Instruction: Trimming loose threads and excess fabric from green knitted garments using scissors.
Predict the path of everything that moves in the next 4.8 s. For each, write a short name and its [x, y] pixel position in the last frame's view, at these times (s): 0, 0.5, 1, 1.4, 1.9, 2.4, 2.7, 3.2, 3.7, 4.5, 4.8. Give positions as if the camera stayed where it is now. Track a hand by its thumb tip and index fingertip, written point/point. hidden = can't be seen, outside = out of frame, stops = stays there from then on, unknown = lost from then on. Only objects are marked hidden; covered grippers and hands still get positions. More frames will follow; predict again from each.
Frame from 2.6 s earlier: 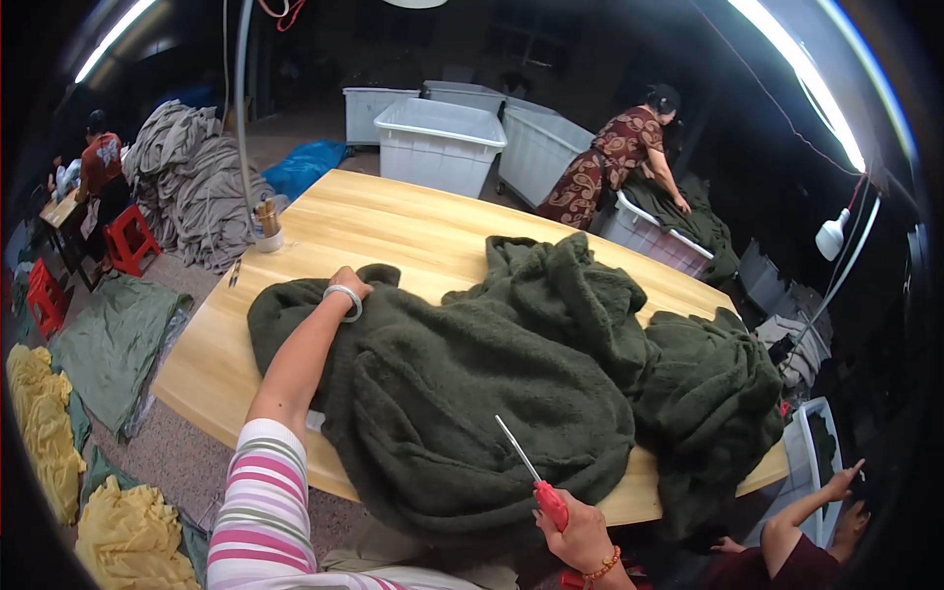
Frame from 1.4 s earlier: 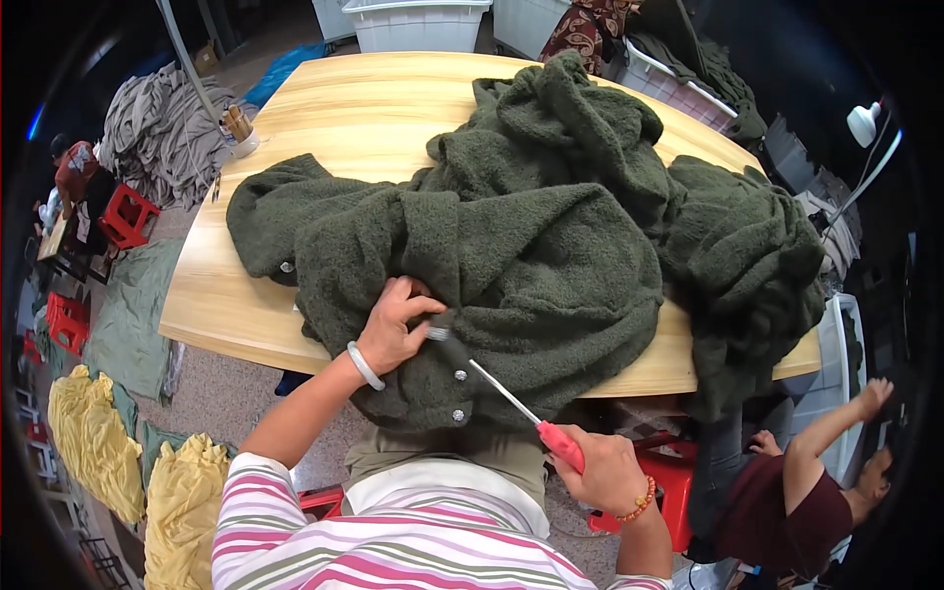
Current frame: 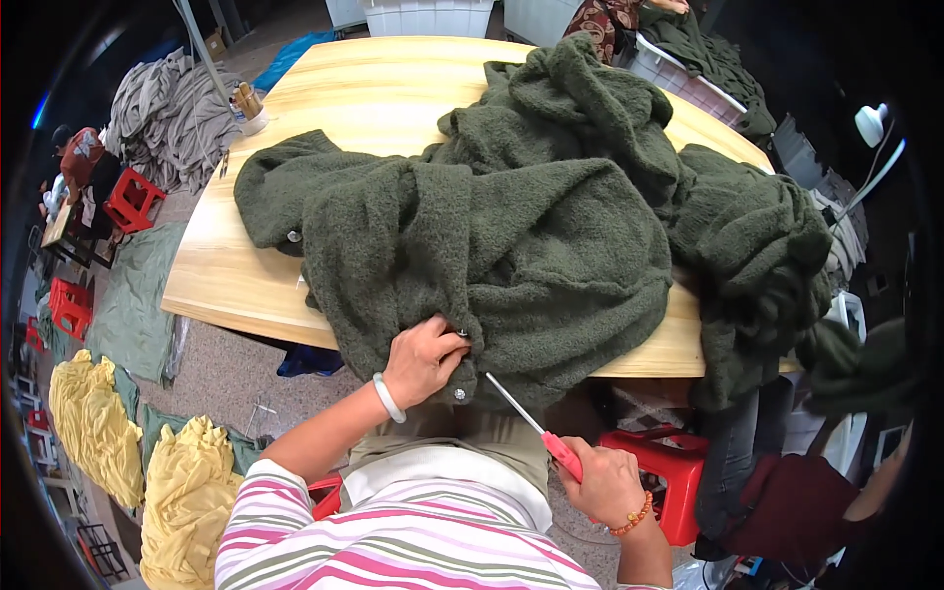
red-handled thread trimming tool: [549, 440] [552, 437] [536, 461] [542, 459] [541, 471] [530, 461] [523, 472] [529, 451] [545, 440] [598, 371] [509, 270]
dark green knitted cardigan: [479, 280] [482, 279] [482, 279] [486, 276] [480, 281] [478, 288] [468, 299] [466, 295] [468, 299] [399, 314] [113, 359]
left hand: [461, 355]/[462, 348] [468, 384]/[474, 354] [457, 387]/[458, 378] [454, 430]/[460, 411] [441, 390]/[445, 391] [392, 400]/[396, 385] [416, 409]/[421, 402] [342, 369]/[292, 351] [347, 353]/[359, 318] [260, 362]/[256, 329] [47, 353]/[31, 331]
right hand: [559, 468]/[561, 446] [563, 466]/[564, 444] [553, 486]/[551, 470] [559, 483]/[560, 467] [556, 493]/[556, 477] [550, 484]/[547, 465] [538, 496]/[535, 477] [546, 474]/[537, 452] [550, 461]/[552, 440] [591, 408]/[592, 385] [529, 308]/[525, 282]

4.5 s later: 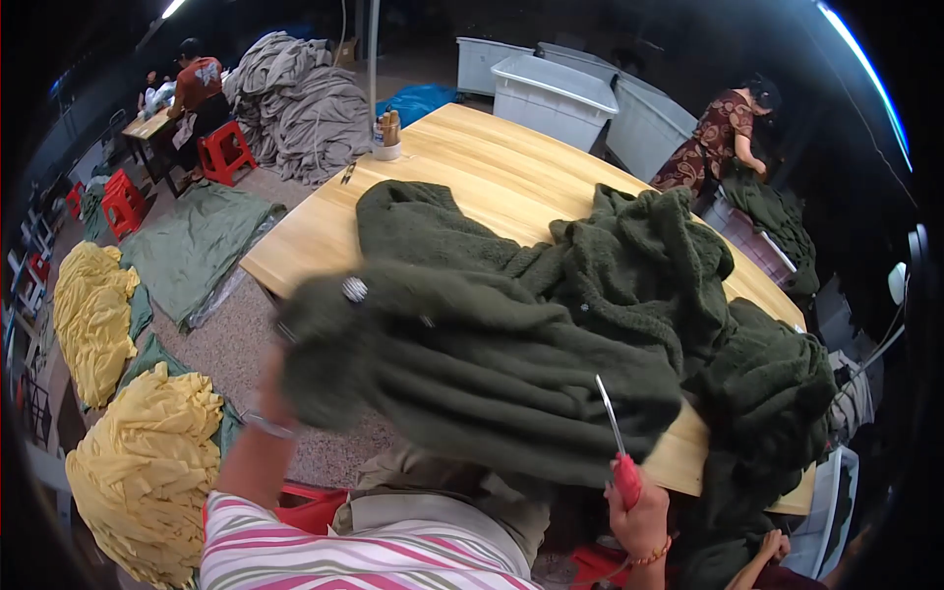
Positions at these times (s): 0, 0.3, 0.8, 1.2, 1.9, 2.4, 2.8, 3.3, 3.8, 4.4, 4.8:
red-handled thread trimming tool: [622, 460] [579, 361] [507, 324] [580, 402] [628, 369] [632, 400] [603, 449] [593, 495] [590, 461] [596, 478] [555, 514]
dark green knitted cardigan: [479, 369] [198, 279] [253, 157] [383, 156] [368, 243] stops
dark green knitted cardigan: [428, 229] [428, 229] [439, 248] [461, 275] [459, 263] [456, 305] [455, 312] [494, 326] [490, 306] [486, 316] [493, 326]
left hand: [346, 358]/[353, 330] [124, 225]/[116, 193] [227, 30]/[237, 26] [419, 91]/[413, 86] [356, 98]/[368, 89] [416, 442]/[449, 429] [418, 407]/[438, 390] [538, 377]/[547, 370] [526, 402]/[537, 393] [485, 420]/[490, 383] [525, 402]/[531, 401]
right hand: [608, 490]/[615, 470] [585, 396]/[588, 375] [533, 330]/[533, 333] [606, 411]/[597, 400] [625, 395]/[630, 379] [628, 428]/[634, 414] [600, 471]/[607, 453] [591, 517]/[600, 497] [591, 489]/[602, 471] [594, 503]/[604, 484] [563, 536]/[569, 520]

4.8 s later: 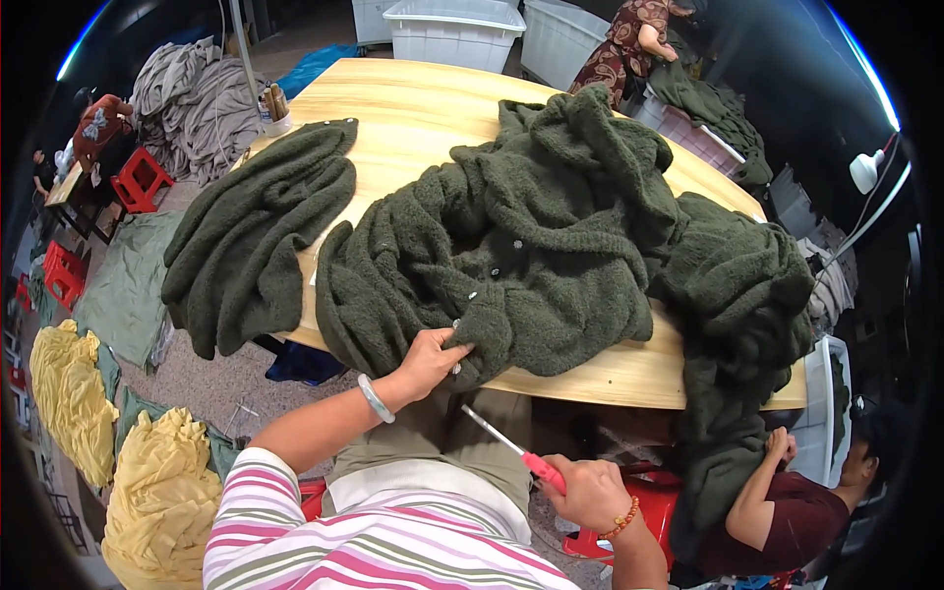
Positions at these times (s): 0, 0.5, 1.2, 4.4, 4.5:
red-handled thread trimming tool: [531, 460] [542, 436] [560, 429] [669, 286] [667, 300]
dark green knitted cardigan: [409, 277] [413, 276] [381, 286] [472, 126] [476, 148]
left hand: [472, 347]/[479, 343] [473, 337]/[483, 337] [441, 268]/[446, 242] [165, 124]/[187, 97] [181, 150]/[203, 128]
right hand: [545, 483]/[548, 464] [553, 460]/[556, 438] [561, 454]/[566, 433] [660, 302]/[672, 268] [656, 316]/[667, 283]

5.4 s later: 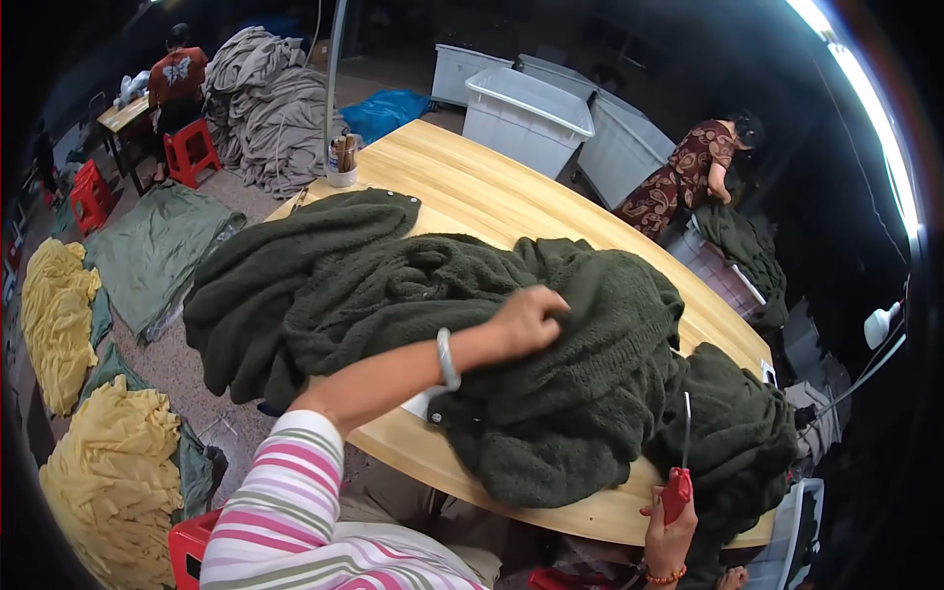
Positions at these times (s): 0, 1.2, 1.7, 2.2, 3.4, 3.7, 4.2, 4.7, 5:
red-handled thread trimming tool: [680, 479] [610, 468] [617, 536] outside [590, 446] [596, 453] [596, 530] [559, 490] [594, 509]
dark green knitted cardigan: [494, 324] [480, 408] [475, 418] [464, 430] [476, 404] [476, 402] [469, 402] [454, 391] [448, 388]
left hand: [551, 339]/[561, 315] [453, 500]/[465, 498] [457, 541]/[479, 521] [448, 537]/[469, 507] [469, 392]/[475, 374] [550, 500]/[576, 471] [539, 498]/[557, 471] stops
right hand: [656, 496]/[671, 472] [599, 494]/[619, 455] [604, 552]/[614, 530] outside [584, 468]/[596, 444] [588, 474]/[599, 447] [593, 549]/[602, 538] [561, 518]/[574, 505] [589, 533]/[599, 521]

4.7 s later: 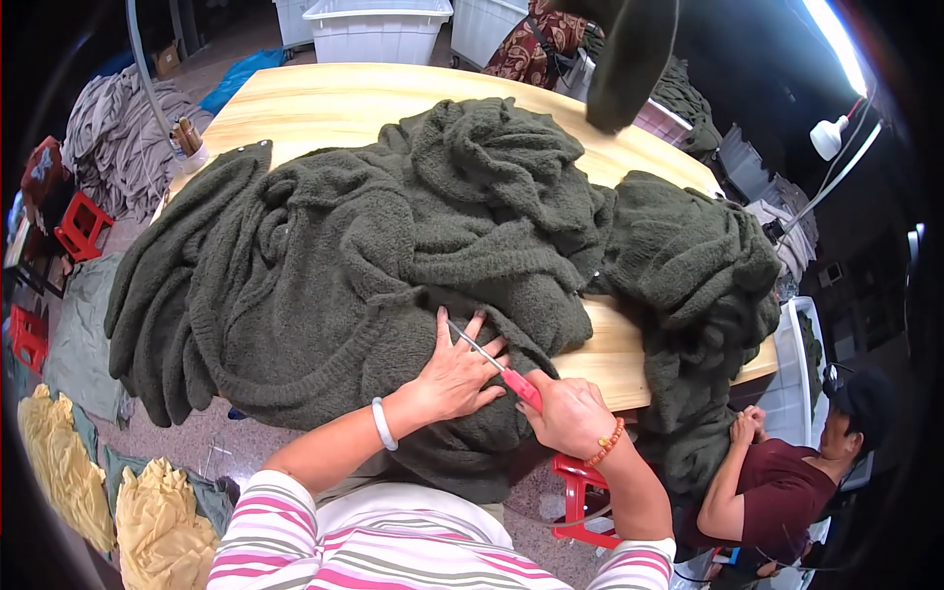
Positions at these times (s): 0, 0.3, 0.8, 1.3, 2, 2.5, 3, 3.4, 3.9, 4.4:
red-handled thread trimming tool: [510, 378] [560, 387] [519, 387] [481, 385] [576, 421] [501, 416] [514, 401] [500, 398] [504, 367] [541, 363]
dark green knitted cardigan: [361, 310] [357, 310] [366, 317] [365, 310] [355, 311] [347, 305] [338, 322] [324, 336] [123, 346] [178, 287]
left hand: [500, 393]/[506, 357] [500, 395]/[505, 361] [400, 319]/[402, 295] [380, 302]/[384, 291] [497, 368]/[504, 326] [385, 355]/[366, 308] [232, 334]/[232, 324] [184, 323]/[190, 308] unknown
right hand: [526, 409]/[535, 389] [565, 416]/[572, 399] [529, 414]/[532, 391] [493, 416]/[495, 392] [576, 454]/[586, 438] [507, 445]/[512, 427] [517, 432]/[520, 414] [504, 425]/[508, 405] [504, 394]/[510, 376] [533, 391]/[538, 372]

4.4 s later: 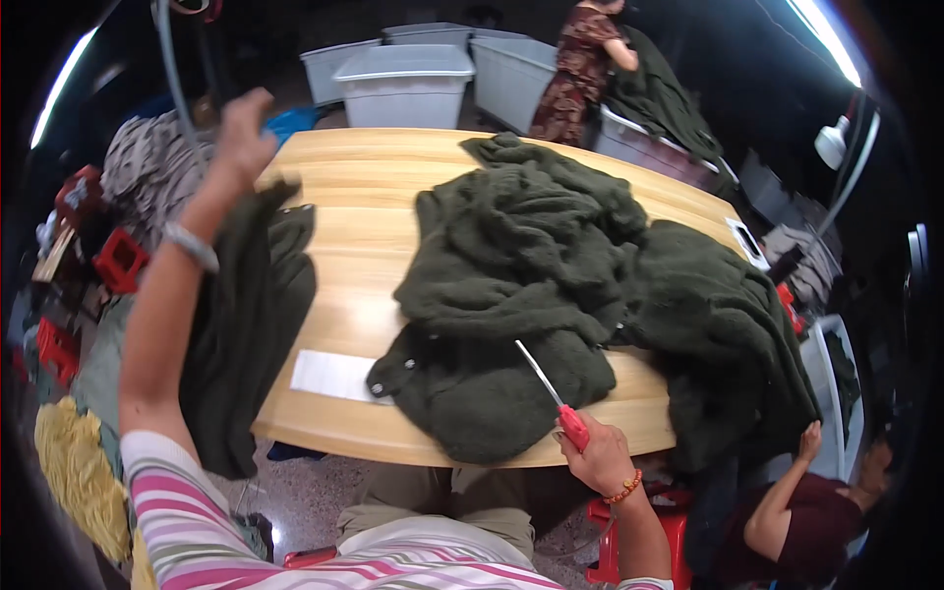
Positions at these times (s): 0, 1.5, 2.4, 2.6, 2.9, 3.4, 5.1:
red-handled thread trimming tool: [565, 412] [591, 422] [552, 433] [535, 450] [570, 439] [519, 469] [475, 266]
dark green knitted cardigan: [494, 383] [470, 366] [465, 365] [467, 366] [465, 367] [459, 367] [438, 347]
left hand: [254, 140]/[255, 103] [486, 325]/[491, 327] [485, 363]/[485, 367] [485, 371]/[484, 373] [463, 379]/[456, 355] [440, 351]/[451, 340] [312, 340]/[309, 332]
right hand: [558, 438]/[563, 419] [586, 444]/[591, 427] [561, 456]/[568, 440] [555, 465]/[561, 454] [569, 462]/[577, 448] [536, 490]/[539, 472] [487, 293]/[500, 282]

